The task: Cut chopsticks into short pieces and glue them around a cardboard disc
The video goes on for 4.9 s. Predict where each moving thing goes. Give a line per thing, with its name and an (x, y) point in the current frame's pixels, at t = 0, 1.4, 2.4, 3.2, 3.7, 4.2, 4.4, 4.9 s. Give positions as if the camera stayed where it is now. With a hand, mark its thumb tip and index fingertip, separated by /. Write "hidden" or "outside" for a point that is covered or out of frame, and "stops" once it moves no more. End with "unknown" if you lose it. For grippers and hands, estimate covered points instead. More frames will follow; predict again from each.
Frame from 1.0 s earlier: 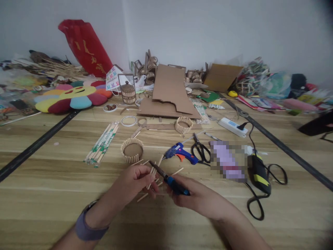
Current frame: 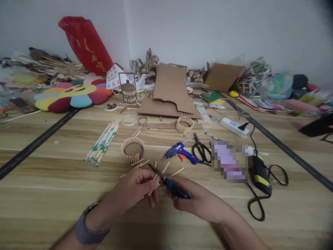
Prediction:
blue-handled pliers: (169, 183) (168, 182) (183, 168) (167, 180) (179, 178) (175, 175) (170, 179) (166, 182)
partial wooden chopstick: (161, 176) (161, 172) (156, 163) (163, 175) (168, 183) (163, 177) hidden hidden
short chopstick piece: (155, 178) (154, 175) (150, 166) (153, 178) (156, 186) (157, 181) (156, 183) hidden
left hand: (166, 182)/(161, 192) (161, 175)/(161, 186) (155, 166)/(155, 177) (152, 186)/(158, 189) (167, 174)/(164, 185) (169, 178)/(168, 184) (167, 178)/(165, 183) (162, 177)/(162, 182)
right hand: (178, 206)/(166, 195) (176, 207)/(163, 192) (174, 175)/(174, 175) (171, 187)/(165, 181) (170, 179)/(170, 184) (166, 181)/(163, 171) (164, 183)/(159, 172) (153, 197)/(158, 166)

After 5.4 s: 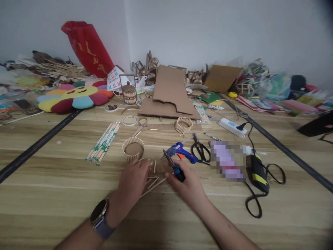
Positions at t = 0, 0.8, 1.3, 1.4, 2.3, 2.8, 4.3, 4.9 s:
blue-handled pliers: (175, 168) (161, 196) (162, 194) (162, 194) (171, 176) (166, 184) (187, 188) (177, 192)
long wooden chopstick: (158, 185) (158, 186) (157, 187) (158, 187) (153, 152) (151, 149) (157, 156) (169, 171)
short chopstick piece: hidden (137, 160) hidden hidden hidden (153, 169) (155, 174) (162, 186)
left hand: (146, 166)/(150, 167) (143, 153)/(147, 154) (162, 190)/(152, 207) (164, 190)/(155, 204) (162, 169)/(160, 177) (161, 167)/(159, 176) (163, 173)/(162, 181) (172, 190)/(171, 199)
right hand: (168, 172)/(167, 163) (163, 186)/(165, 188) (167, 181)/(165, 183) (169, 179)/(166, 180) (158, 183)/(164, 175) (161, 183)/(158, 189) (184, 200)/(183, 201) (180, 212)/(172, 203)

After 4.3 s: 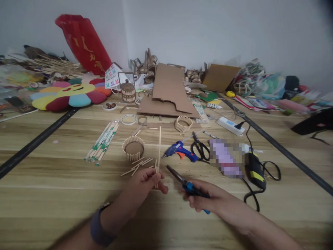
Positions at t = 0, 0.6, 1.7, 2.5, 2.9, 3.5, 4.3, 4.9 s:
blue-handled pliers: (189, 187) (180, 191) (178, 191) (177, 189) (178, 190) (177, 191) (187, 177) (168, 173)
long wooden chopstick: (159, 156) (171, 170) (174, 172) (177, 166) (176, 167) (177, 168) (165, 146) (180, 164)
short chopstick piece: (157, 174) (164, 185) (165, 187) (164, 184) (165, 185) (165, 186) (153, 166) hidden
left hand: (165, 172)/(163, 180) (175, 189)/(173, 198) (177, 192)/(173, 206) (173, 187)/(171, 194) (174, 187)/(172, 200) (173, 186)/(171, 200) (157, 164)/(157, 174) (156, 177)/(161, 175)
right hand: (187, 199)/(185, 200) (183, 211)/(174, 201) (186, 212)/(174, 202) (183, 207)/(178, 202) (186, 215)/(170, 199) (184, 212)/(173, 201) (180, 183)/(178, 180) (170, 178)/(166, 176)

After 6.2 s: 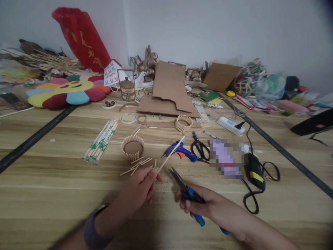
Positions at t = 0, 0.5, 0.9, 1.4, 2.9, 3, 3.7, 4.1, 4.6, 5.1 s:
blue-handled pliers: (189, 193) (174, 189) (173, 189) (173, 190) (165, 170) (171, 170) (171, 180) (175, 178) (165, 178) (177, 169)
long wooden chopstick: (170, 155) (176, 165) (177, 166) (179, 169) (184, 165) (183, 164) (182, 166) (168, 157) (162, 157) (152, 152)
short chopstick piece: (157, 172) (161, 180) hidden hidden hidden hidden hidden (158, 178) (154, 173) (150, 168)
left hand: (160, 168)/(159, 181) (165, 178)/(163, 192) (165, 180)/(164, 194) (164, 183)/(164, 198) (151, 178)/(155, 181) (158, 178)/(157, 187) (169, 180)/(168, 189) (167, 176)/(165, 185) (165, 176)/(164, 177) (158, 164)/(159, 170)
right hand: (180, 204)/(178, 201) (168, 207)/(167, 199) (167, 207)/(166, 198) (167, 202)/(168, 200) (167, 176)/(167, 172) (169, 174)/(169, 174) (169, 187)/(159, 167) (167, 182)/(162, 160) (158, 184)/(159, 160) (165, 170)/(168, 174)

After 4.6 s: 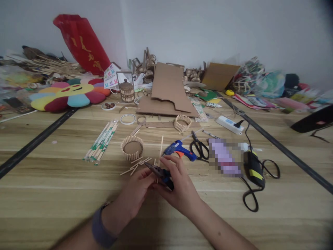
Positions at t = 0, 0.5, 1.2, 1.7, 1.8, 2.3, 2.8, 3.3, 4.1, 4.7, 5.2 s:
blue-handled pliers: (164, 176) (175, 168) (166, 176) (179, 170) (178, 170) (174, 175) (172, 176) (172, 175) (184, 181) (179, 190) (177, 191)
long wooden chopstick: (161, 156) (151, 151) (155, 152) (159, 149) (159, 148) (153, 146) (146, 146) (155, 155) (157, 159) (170, 175) (170, 177)
short chopstick piece: (153, 171) (149, 166) (151, 166) (152, 164) (152, 163) (151, 162) (153, 165) (155, 169) (154, 168) (164, 185) (164, 187)
left hand: (163, 174)/(163, 176) (156, 163)/(157, 169) (159, 166)/(158, 173) (157, 165)/(159, 170) (157, 164)/(158, 168) (155, 161)/(157, 162) (154, 160)/(155, 161) (164, 169)/(163, 174) (160, 171)/(161, 181) (172, 188)/(174, 200) (174, 191)/(176, 206)
right hand: (157, 183)/(158, 159) (163, 169)/(166, 173) (155, 187)/(158, 180) (163, 174)/(165, 169) (164, 174)/(165, 168) (163, 179)/(162, 169) (161, 180)/(163, 169) (159, 180)/(163, 169) (180, 193)/(176, 188) (188, 211)/(175, 203) (187, 214)/(174, 205)

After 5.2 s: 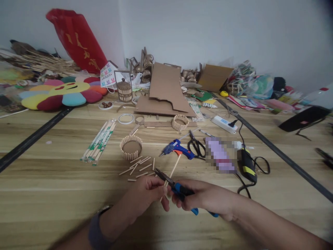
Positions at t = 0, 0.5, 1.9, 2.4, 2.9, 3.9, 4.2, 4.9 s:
blue-handled pliers: (177, 187) (178, 189) (176, 189) (175, 185) (174, 164) (163, 168) (174, 160) (167, 178)
long wooden chopstick: (171, 175) (173, 174) (172, 171) (171, 169) (164, 167) (178, 163) (168, 163) hidden
left hand: (175, 187)/(177, 202) (175, 191)/(174, 202) (172, 186)/(171, 202) (170, 181)/(168, 194) (160, 172)/(160, 183) (149, 176)/(153, 181) (156, 170)/(156, 181) (165, 177)/(164, 188)
right hand: (188, 209)/(175, 202) (187, 212)/(175, 200) (184, 209)/(175, 200) (177, 204)/(172, 196) (171, 169)/(167, 163) (164, 173)/(164, 169) (170, 163)/(169, 163) (165, 184)/(155, 164)

